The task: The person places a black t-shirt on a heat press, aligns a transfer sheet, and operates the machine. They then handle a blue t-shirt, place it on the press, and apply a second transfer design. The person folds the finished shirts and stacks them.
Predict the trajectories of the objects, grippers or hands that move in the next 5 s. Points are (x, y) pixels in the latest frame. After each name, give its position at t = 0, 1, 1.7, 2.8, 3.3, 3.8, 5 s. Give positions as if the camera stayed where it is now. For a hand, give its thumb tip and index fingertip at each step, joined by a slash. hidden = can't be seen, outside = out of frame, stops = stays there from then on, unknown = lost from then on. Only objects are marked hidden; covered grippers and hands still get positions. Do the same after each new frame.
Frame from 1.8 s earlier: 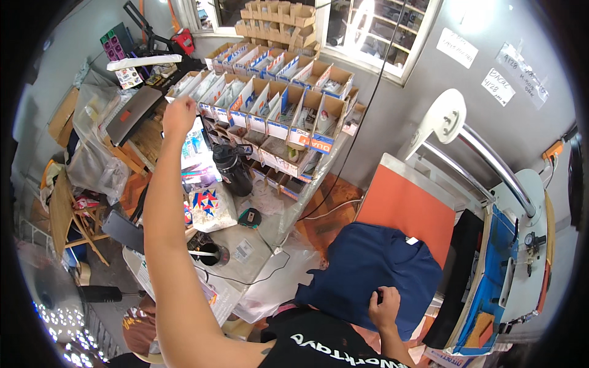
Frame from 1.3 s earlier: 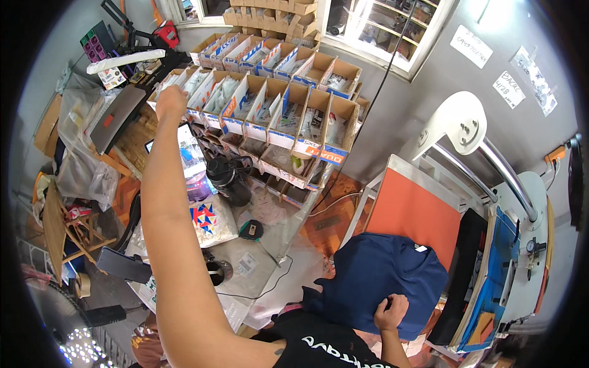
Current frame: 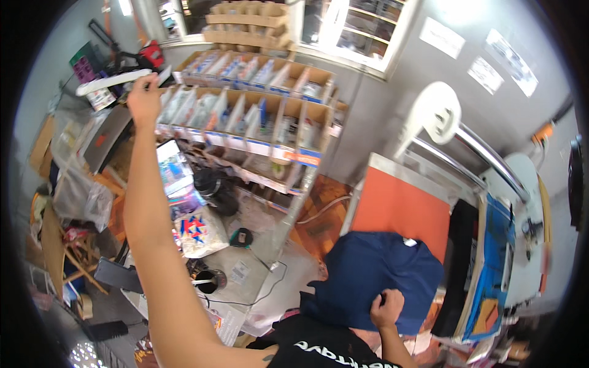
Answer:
small neck label transfer sheet: (150, 84) (398, 251) stops
left hand: (154, 78)/(152, 75) (385, 261)/(387, 257) stops
right hand: (378, 296)/(382, 294) (405, 251)/(410, 245) (399, 268)/(405, 265) (399, 267)/(403, 257) stops

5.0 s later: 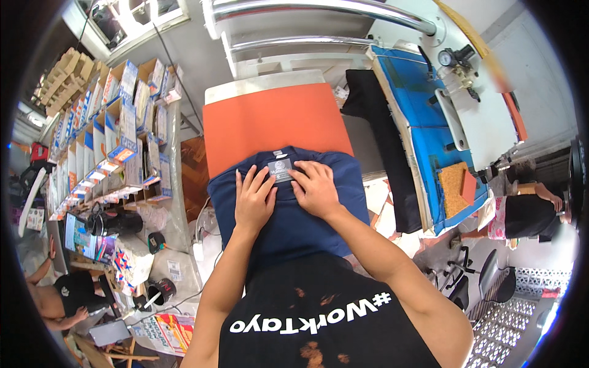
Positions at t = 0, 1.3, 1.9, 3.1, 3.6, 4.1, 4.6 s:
sliding heat press head with blue plate: (449, 115) (449, 115) (447, 117) (313, 138) (279, 141) (263, 123) (263, 123)
left hand: (273, 190)/(273, 178) (197, 189)/(195, 179) (214, 268)/(226, 289) (113, 264)/(106, 252) (230, 299)/(236, 294) (346, 285)/(348, 276) (371, 211)/(368, 213)
right hand: (295, 184)/(291, 173) (531, 268)/(535, 258) (476, 160)/(476, 164) (330, 215)/(404, 180) (277, 239)/(325, 195) unknown

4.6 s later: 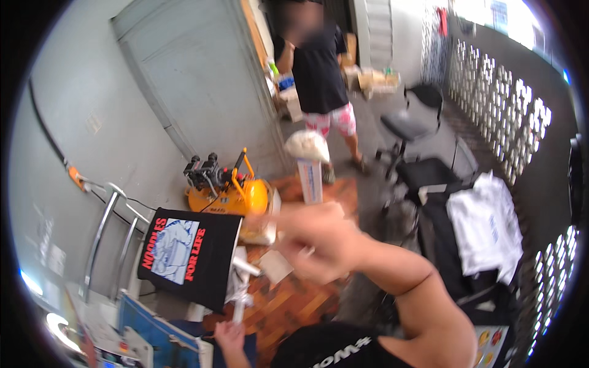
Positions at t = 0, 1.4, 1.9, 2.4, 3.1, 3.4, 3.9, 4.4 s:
black Noodles For Life t-shirt: (184, 253) (362, 149) (525, 130) (496, 211) (475, 221) (469, 221) stops
left hand: (213, 322)/(225, 319) (244, 89)/(252, 90) (442, 64)/(450, 69) (436, 170)/(438, 174) (334, 225)/(332, 229) (308, 268)/(307, 271) (321, 322)/(322, 324) outside
right hand: (294, 244)/(269, 220) (416, 190)/(406, 201) unknown

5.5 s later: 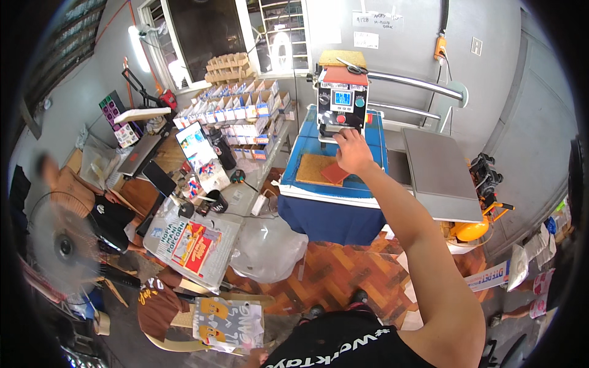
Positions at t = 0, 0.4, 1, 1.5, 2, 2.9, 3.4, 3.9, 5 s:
sliding heat press head with blue plate: (338, 129) (334, 128) (333, 120) (346, 128) (376, 126) (429, 149) (445, 142) (453, 146) (452, 147)
left hand: (268, 346)/(270, 347) (309, 292)/(313, 299) (398, 166)/(390, 172) (415, 139)/(410, 138) (446, 180)/(443, 177) (310, 290)/(306, 295) (271, 221)/(278, 219) (324, 195)/(321, 181) (322, 195)/(319, 181)
right hand: (341, 151)/(336, 137) (338, 157)/(337, 134) (331, 153)/(330, 137) (343, 153)/(345, 138) (379, 156)/(381, 145) (442, 163)/(454, 158) (458, 135)/(485, 128) (466, 142)/(491, 136) (462, 139)/(487, 132)

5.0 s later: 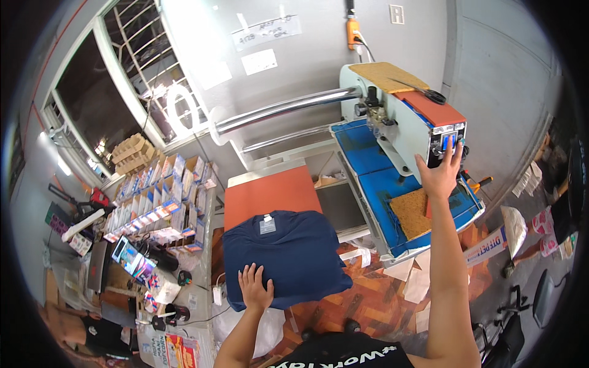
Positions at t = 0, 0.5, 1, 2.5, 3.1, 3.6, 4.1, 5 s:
sliding heat press head with blue plate: (405, 156) (405, 155) (398, 154) (392, 155) (391, 158) (396, 156) (401, 158) (401, 157)
left hand: (270, 281)/(261, 268) (267, 276)/(258, 265) (261, 294)/(257, 288) (301, 355)/(301, 357) (278, 314)/(290, 310) (318, 332)/(310, 335) (305, 358)/(303, 361) (266, 349)/(268, 350)
right hand: (419, 157)/(452, 136) (419, 156)/(452, 134) (423, 150)/(452, 133) (422, 145)/(446, 131) (422, 146)/(444, 132) (423, 153)/(444, 136) (419, 160)/(443, 141) (429, 186)/(436, 178)

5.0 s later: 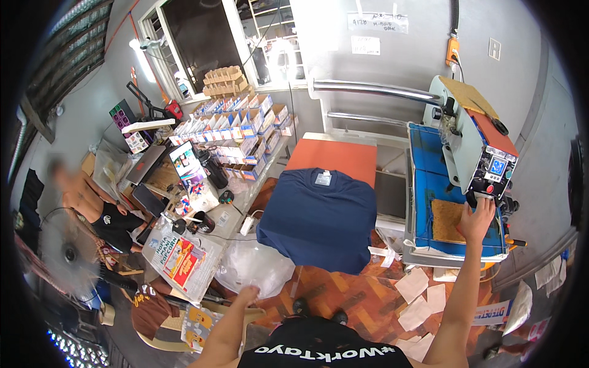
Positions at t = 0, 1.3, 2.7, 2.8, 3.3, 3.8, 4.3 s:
sliding heat press head with blue plate: (456, 167) (453, 171) (457, 175) (457, 172) (464, 176) (456, 172) (456, 172)
left hand: (259, 291)/(260, 293) (276, 324)/(275, 327) (295, 190)/(298, 187) (294, 189)/(297, 186) (314, 175)/(316, 172) (345, 149)/(347, 149) (328, 167)/(331, 167)
right hand: (469, 205)/(478, 200) (478, 200)/(485, 191) (463, 202)/(471, 207) (466, 206)/(472, 211) (481, 207)/(488, 209) (465, 197)/(477, 200) (468, 198)/(480, 199)

